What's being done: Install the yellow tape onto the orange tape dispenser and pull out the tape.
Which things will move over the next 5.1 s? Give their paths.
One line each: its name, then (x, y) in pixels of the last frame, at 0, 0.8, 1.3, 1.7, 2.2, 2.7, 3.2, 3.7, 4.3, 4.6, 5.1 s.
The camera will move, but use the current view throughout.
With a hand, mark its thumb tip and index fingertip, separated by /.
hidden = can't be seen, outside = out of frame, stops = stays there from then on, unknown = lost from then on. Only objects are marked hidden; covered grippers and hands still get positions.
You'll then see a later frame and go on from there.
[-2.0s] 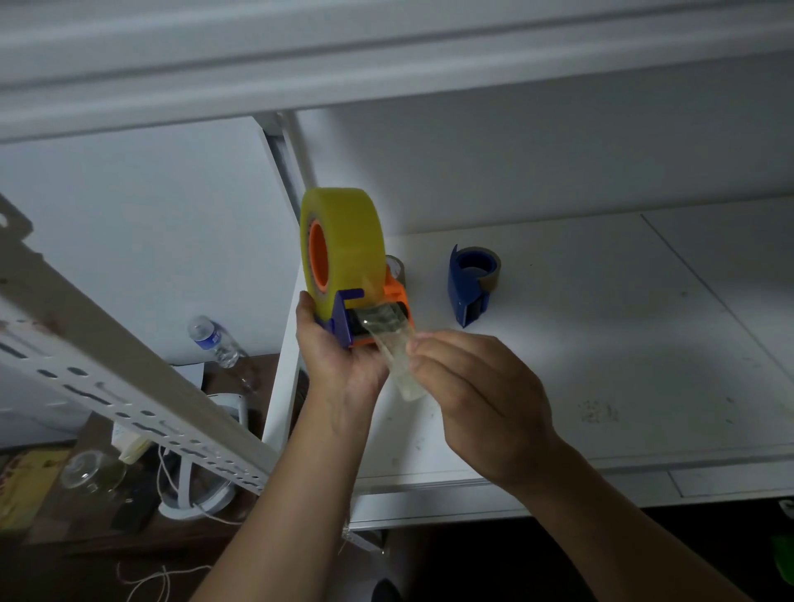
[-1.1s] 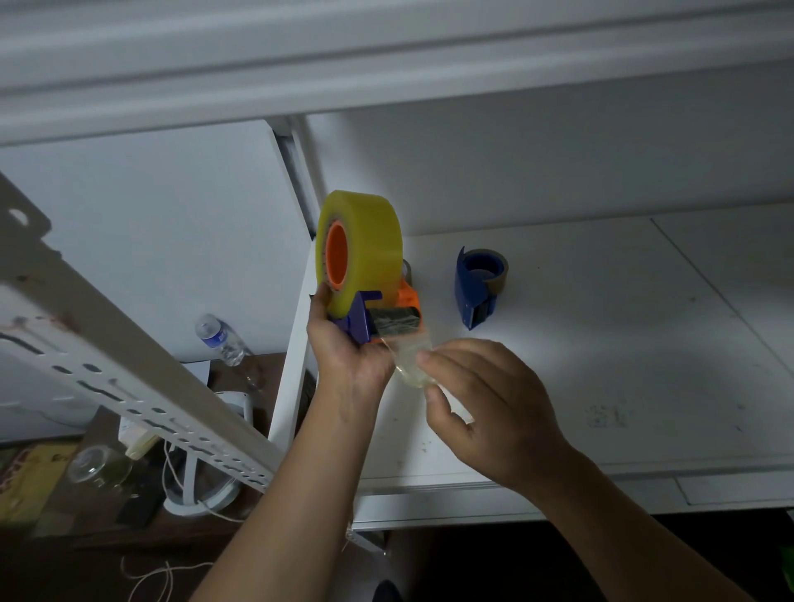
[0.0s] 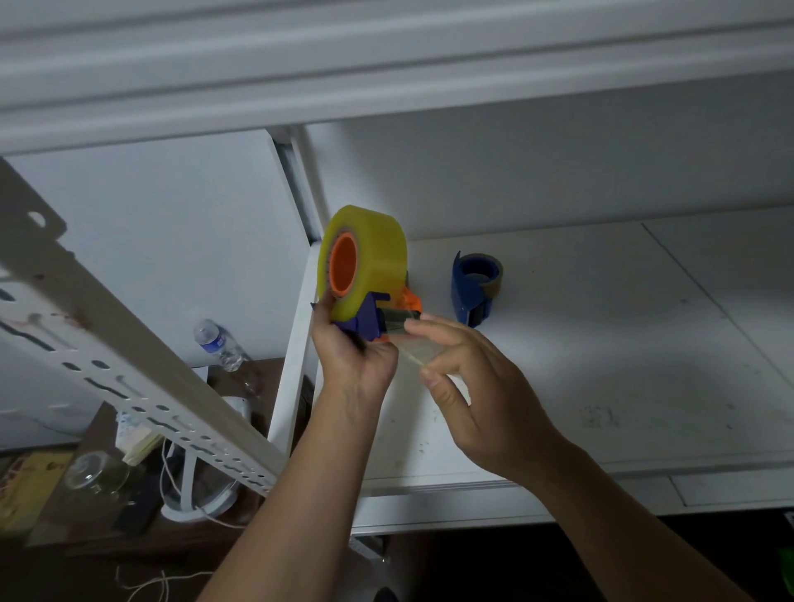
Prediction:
orange and blue dispenser with yellow tape: (365, 276) (377, 349) (393, 345) (392, 338) (403, 321) (430, 359) (426, 358) (436, 361) stops
left hand: (338, 283)/(373, 272) (376, 342)/(380, 354) (392, 345)/(404, 349) (381, 336)/(395, 339) (411, 334)/(426, 335) (395, 352)/(380, 333) (396, 360)/(379, 323) (410, 365)/(408, 311) (425, 382)/(419, 308) (447, 382)/(448, 327) (449, 377)/(447, 328)
right hand: (428, 362)/(429, 365) (443, 362)/(445, 367) (423, 365)/(417, 360) (431, 369)/(430, 363) (421, 337)/(443, 313) (445, 371)/(453, 324) (449, 381)/(449, 319) (453, 391)/(469, 319) (474, 380)/(473, 364) (469, 368)/(467, 373) (523, 344)/(526, 348)

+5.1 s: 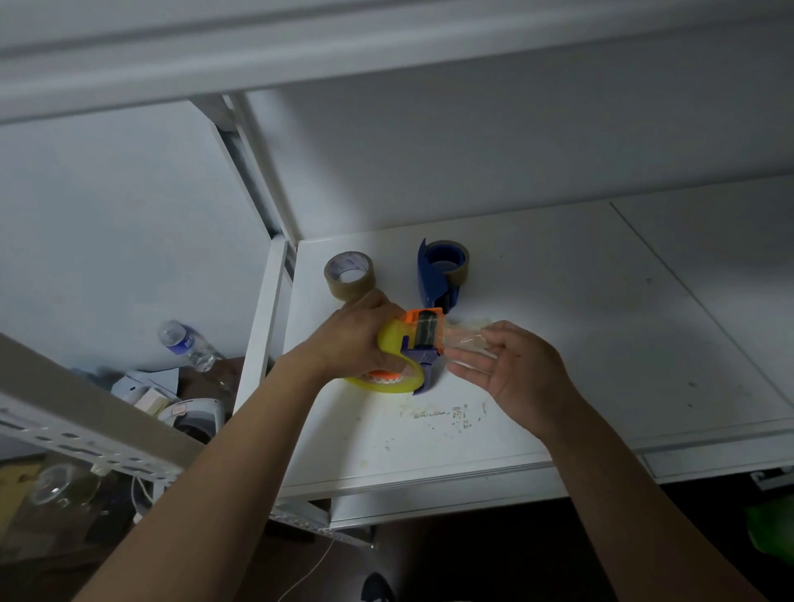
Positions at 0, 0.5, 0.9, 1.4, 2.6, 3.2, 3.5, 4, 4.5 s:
orange and blue dispenser with yellow tape: (402, 354) (401, 353) (402, 349) (404, 357) (410, 358) (413, 360) (416, 357) (417, 359) (411, 348)
left hand: (409, 371)/(407, 320) (419, 372)/(405, 319) (431, 359)/(407, 322) (412, 313)/(420, 320) (458, 342)/(451, 300) (461, 343)/(446, 306) (461, 341)/(449, 302) (457, 342)/(447, 303) (444, 345)/(426, 300)
right hand: (481, 334)/(482, 339) (487, 317)/(481, 317) (481, 300)/(479, 298) (466, 300)/(481, 308) (457, 275)/(469, 275) (468, 261)/(483, 264) (478, 258)/(491, 264) (483, 253)/(493, 259) (485, 278)/(488, 282)

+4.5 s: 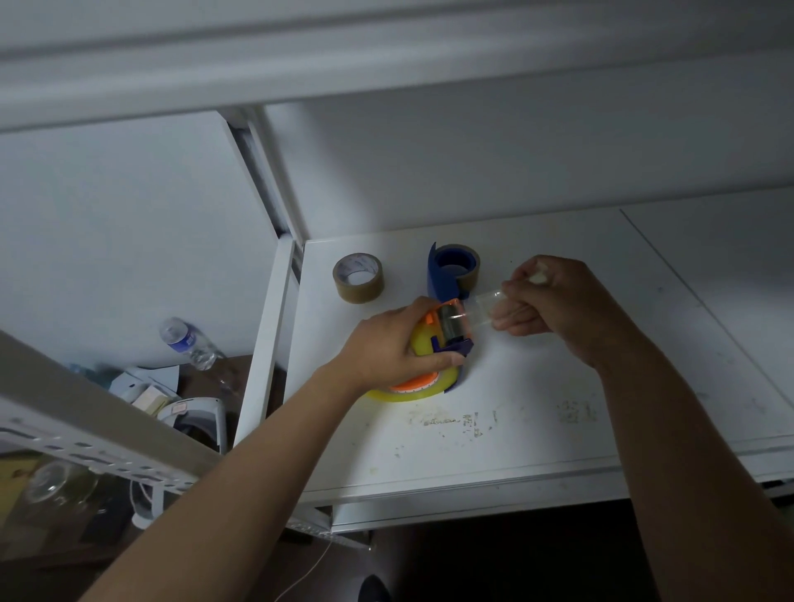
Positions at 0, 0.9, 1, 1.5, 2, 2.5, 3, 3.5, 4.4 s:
orange and blue dispenser with yellow tape: (426, 355) (416, 353) (414, 353) (406, 356) (408, 356) (401, 354) (396, 357) (384, 350) (368, 336)
left hand: (460, 354)/(441, 307) (445, 353)/(429, 306) (443, 354)/(426, 307) (431, 353)/(416, 306) (432, 354)/(418, 307) (424, 350)/(410, 301) (407, 352)/(396, 304) (370, 332)/(364, 298) (348, 345)/(352, 351)
right hand: (504, 286)/(507, 290) (502, 288)/(486, 272) (500, 293)/(482, 282) (480, 326)/(474, 322) (491, 328)/(488, 330) (470, 339)/(469, 345) (433, 341)/(427, 348) (416, 356)/(412, 354) (370, 346)/(386, 354)

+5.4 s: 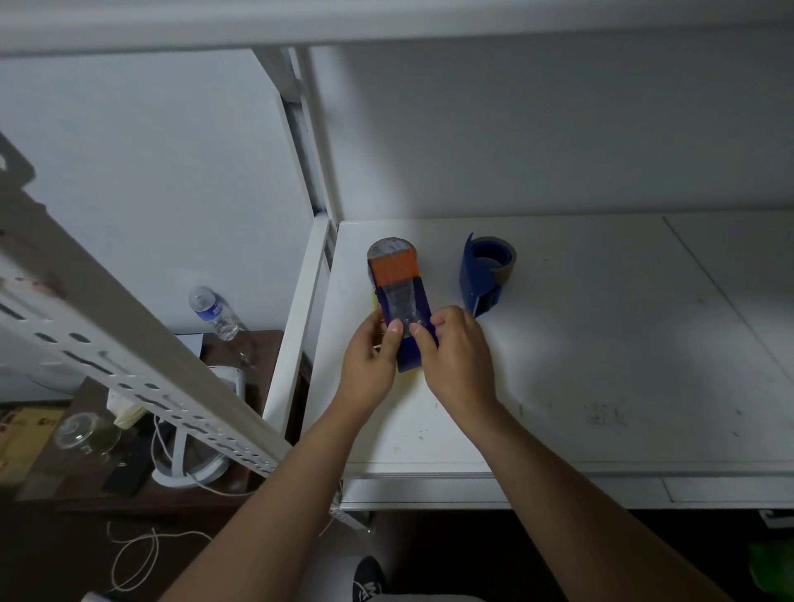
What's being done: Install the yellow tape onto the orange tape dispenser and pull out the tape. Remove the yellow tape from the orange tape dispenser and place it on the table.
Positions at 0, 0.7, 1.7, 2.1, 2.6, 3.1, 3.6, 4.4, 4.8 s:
orange and blue dispenser with yellow tape: (402, 313) (399, 304) (396, 308) (396, 308) (404, 310) (405, 314) (414, 311) (394, 331) (403, 330)
left hand: (396, 321)/(403, 307) (412, 317)/(399, 306) (405, 318)/(409, 308) (402, 319)/(406, 308) (400, 309)/(394, 308) (395, 292)/(390, 312) (436, 328)/(427, 326) (412, 359)/(393, 337) (415, 368)/(401, 341)
right hand: (418, 321)/(434, 317) (422, 316)/(431, 320) (435, 303)/(434, 308) (428, 303)/(435, 311) (419, 301)/(427, 314) (417, 300)/(427, 303) (434, 295)/(431, 294) (479, 325)/(494, 308) (478, 315)/(493, 298)

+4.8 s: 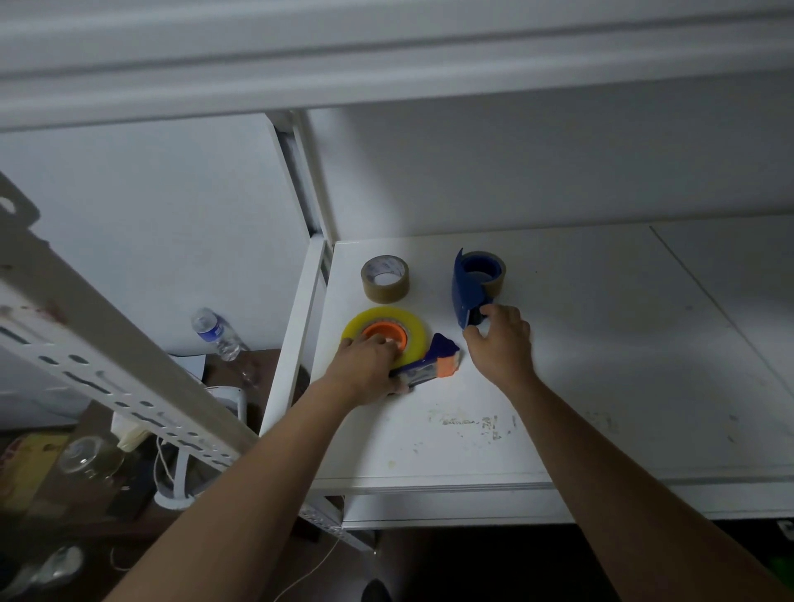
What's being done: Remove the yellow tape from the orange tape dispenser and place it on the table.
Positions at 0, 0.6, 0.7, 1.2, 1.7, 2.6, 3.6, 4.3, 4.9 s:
blue tape dispenser: (473, 288) (473, 288) (473, 288) (472, 281) (483, 302) (529, 359) (559, 362) (520, 344) (501, 337)
brown tape roll: (486, 272) (486, 272) (486, 272) (486, 268) (493, 285) (540, 335) (579, 328) (545, 311) (525, 307)
left hand: (408, 382)/(395, 356) (395, 377)/(401, 348) (389, 371)/(403, 343) (390, 367)/(408, 336) (417, 324)/(419, 307) (521, 327)/(505, 340) (540, 298)/(538, 318) (486, 287)/(492, 318) (468, 287)/(471, 312)
right hand: (468, 328)/(483, 311) (417, 364)/(436, 352) (416, 371)/(434, 353) (451, 308)/(492, 281) (475, 324)/(497, 312) (550, 347)/(560, 350) (579, 372)/(582, 305) (533, 336)/(561, 296) (523, 330)/(524, 301)

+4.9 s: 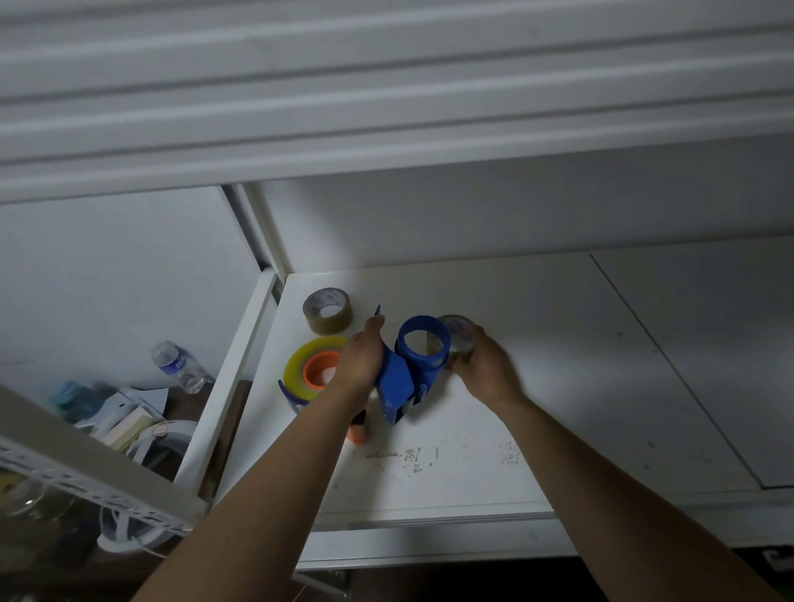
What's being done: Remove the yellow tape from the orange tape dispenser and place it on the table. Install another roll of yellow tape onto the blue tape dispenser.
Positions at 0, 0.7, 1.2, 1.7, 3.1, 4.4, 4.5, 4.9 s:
blue tape dispenser: (409, 369) (440, 377) (515, 387) (679, 422) outside outside (790, 391) (675, 413)
brown tape roll: (457, 336) (428, 313) stops
yellow tape roll: hidden hidden outside outside outside outside outside (731, 331)
left hand: (382, 320)/(384, 345) (412, 320)/(421, 347) (486, 335)/(491, 352) (665, 370)/(658, 386) outside outside/(769, 358) (769, 377)/(732, 375) (647, 398)/(623, 398)
right hand: (450, 360)/(451, 331) (474, 335)/(463, 345) (553, 344)/(547, 354) (734, 379)/(720, 383) outside outside outside (758, 380)/(759, 356)

